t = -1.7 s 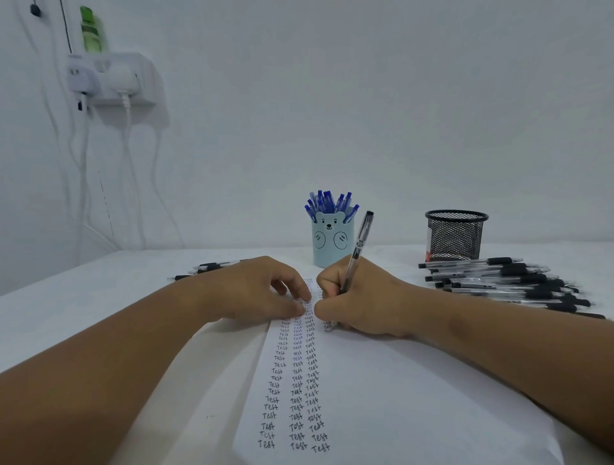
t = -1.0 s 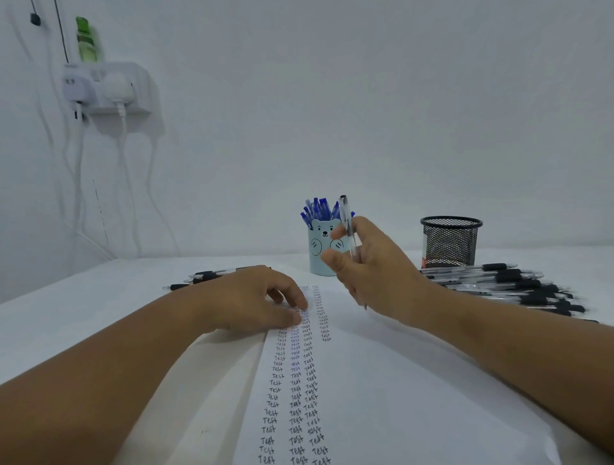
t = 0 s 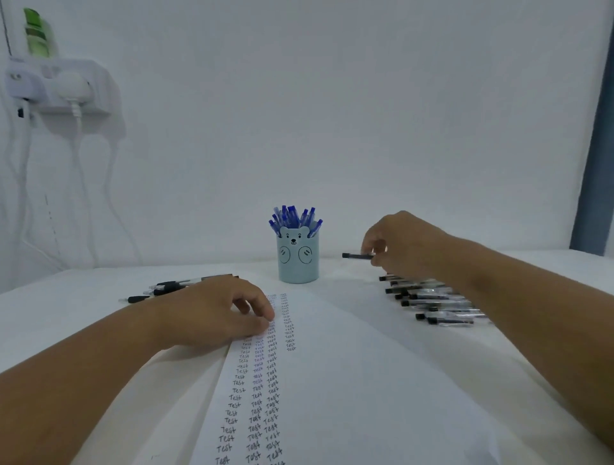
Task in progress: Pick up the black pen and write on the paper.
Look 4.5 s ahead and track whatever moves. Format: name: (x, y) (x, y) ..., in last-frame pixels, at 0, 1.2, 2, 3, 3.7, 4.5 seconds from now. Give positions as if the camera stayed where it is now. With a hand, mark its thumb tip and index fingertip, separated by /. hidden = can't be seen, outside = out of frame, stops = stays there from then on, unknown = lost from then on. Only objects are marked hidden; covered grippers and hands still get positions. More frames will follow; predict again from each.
clear pen with black grip: (386, 257) (433, 272) stops
clear pen with black grip: hidden (198, 288) (189, 253) (250, 257) (324, 271) (313, 285)
left hand: (271, 321)/(275, 318) (210, 298)/(221, 290) (144, 207)/(179, 232) (212, 225)/(229, 240) (273, 334)/(273, 316) (272, 335)/(274, 315)
right hand: (376, 258)/(362, 257) (302, 306)/(291, 314) (299, 307)/(290, 314) (270, 283)/(284, 278) (269, 310)/(304, 309) (280, 331)/(298, 330)

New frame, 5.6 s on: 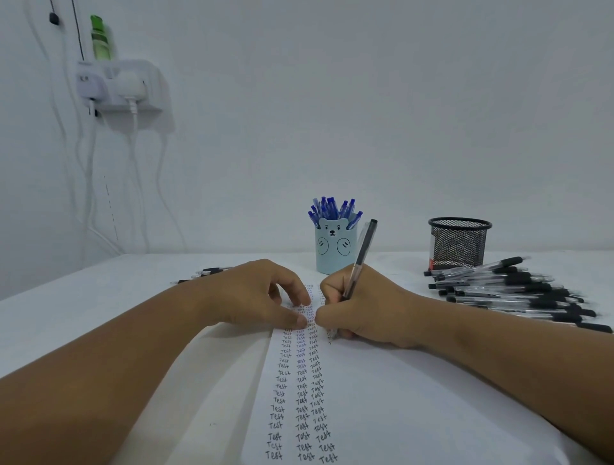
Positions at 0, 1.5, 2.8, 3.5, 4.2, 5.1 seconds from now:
clear pen with black grip: (354, 275) (354, 275) (371, 259) (357, 268) (376, 275) (485, 270)
left hand: (311, 323)/(313, 303) (309, 323)/(312, 305) (309, 322)/(311, 306) (311, 323)/(313, 304) (311, 318)/(310, 307) (313, 310)/(310, 308)
right hand: (319, 318)/(344, 315) (323, 318)/(347, 315) (327, 250)/(348, 290) (334, 263)/(328, 254) (359, 273)/(345, 274) (472, 251)/(446, 254)

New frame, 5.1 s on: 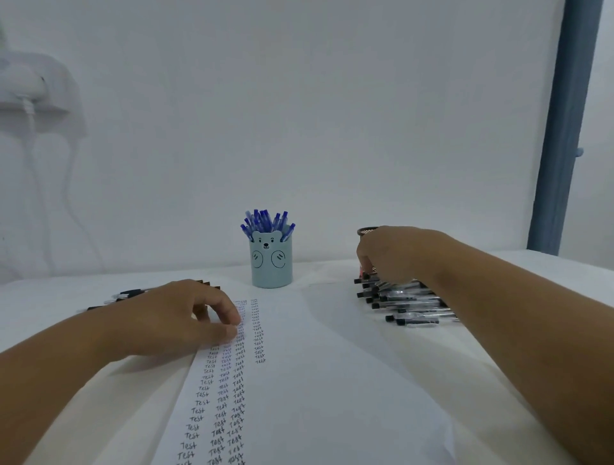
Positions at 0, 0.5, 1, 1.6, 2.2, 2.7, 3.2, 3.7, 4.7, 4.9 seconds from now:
clear pen with black grip: hidden hidden (161, 300) (157, 263) (134, 264) (140, 267) (161, 255) (229, 269) (306, 264) (296, 281)
left hand: (241, 329)/(239, 326) (236, 318)/(237, 314) (183, 308)/(186, 298) (157, 243)/(176, 257) (92, 213)/(111, 243) (105, 227)/(110, 246) (113, 226)/(128, 238) (194, 250)/(199, 252) (237, 351)/(238, 325) (236, 363)/(238, 327)
right hand: (392, 258)/(372, 262) (287, 295)/(268, 298) (251, 319)/(248, 325) (253, 321)/(249, 325) (253, 320)/(251, 325) (253, 321)/(249, 325) (253, 321)/(249, 317) (252, 280)/(259, 279) (260, 253)/(265, 290) (235, 321)/(276, 316)

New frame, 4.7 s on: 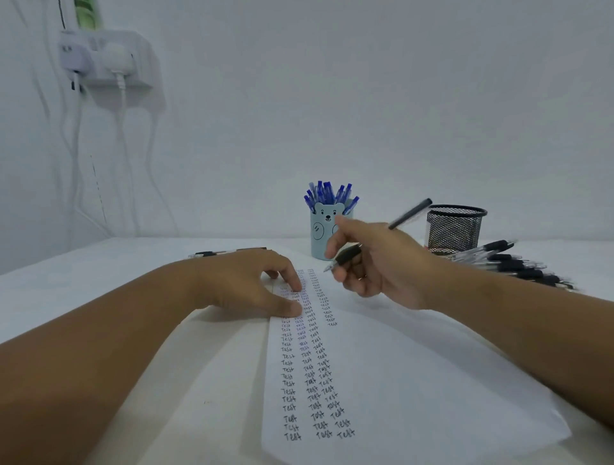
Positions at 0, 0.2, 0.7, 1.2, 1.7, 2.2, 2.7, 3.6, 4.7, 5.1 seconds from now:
clear pen with black grip: (378, 235) (367, 252) (358, 259) stops
right hand: (331, 222)/(335, 258) (304, 285)/(346, 284) (318, 301)/(348, 300) (318, 300)/(345, 300) (318, 302)/(347, 301) (316, 301)/(343, 302) (321, 299)/(349, 294) stops

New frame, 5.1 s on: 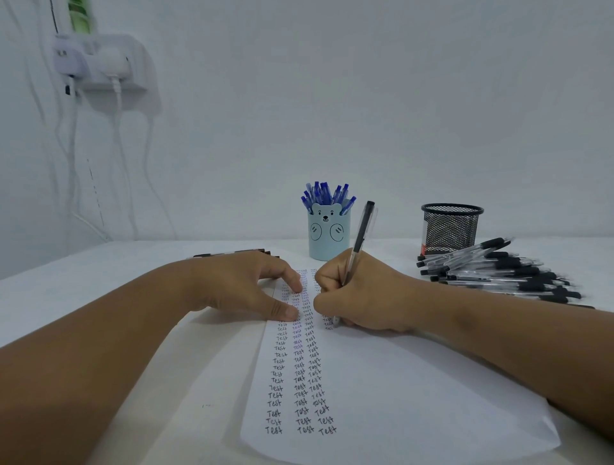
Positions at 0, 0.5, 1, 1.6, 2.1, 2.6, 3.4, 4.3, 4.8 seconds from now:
clear pen with black grip: (353, 259) (355, 259) (354, 259) (374, 234) (349, 236) (345, 258) (410, 237) (463, 244) (493, 248)
left hand: (301, 322)/(305, 292) (301, 322)/(304, 292) (299, 319)/(304, 292) (299, 319)/(303, 293) (298, 319)/(304, 292) (297, 318)/(302, 292) (307, 305)/(305, 288) (311, 300)/(312, 285) (273, 259)/(277, 261)
right hand: (321, 300)/(349, 293) (322, 299)/(349, 293) (321, 301)/(349, 295) (322, 244)/(345, 272) (339, 233)/(343, 250) (328, 255)/(330, 264) (400, 233)/(384, 241) (425, 228)/(400, 227) (310, 284)/(311, 289)

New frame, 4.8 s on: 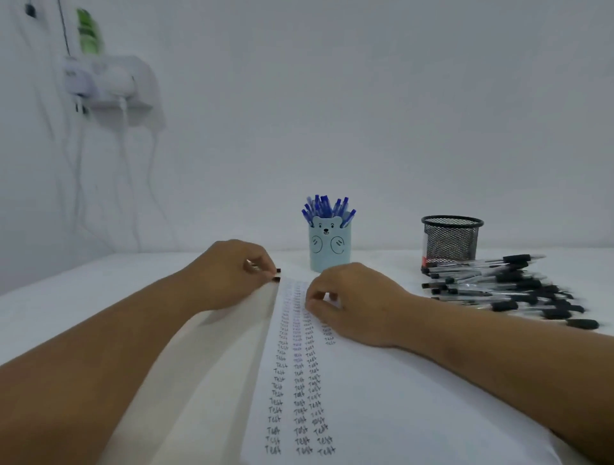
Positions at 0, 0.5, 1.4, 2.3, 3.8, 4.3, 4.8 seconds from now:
clear pen with black grip: hidden (226, 268) (233, 231) (233, 248) (359, 262) (351, 273) (344, 279)
left hand: (271, 273)/(274, 275) (236, 283)/(247, 269) (243, 227)/(257, 230) (200, 216)/(202, 220) (302, 325)/(299, 308) stops
right hand: (307, 298)/(308, 303) (306, 302)/(305, 310) (305, 303)/(306, 309) (305, 302)/(305, 308) (291, 291)/(331, 301) (313, 316)/(342, 315) (310, 323)/(334, 324)

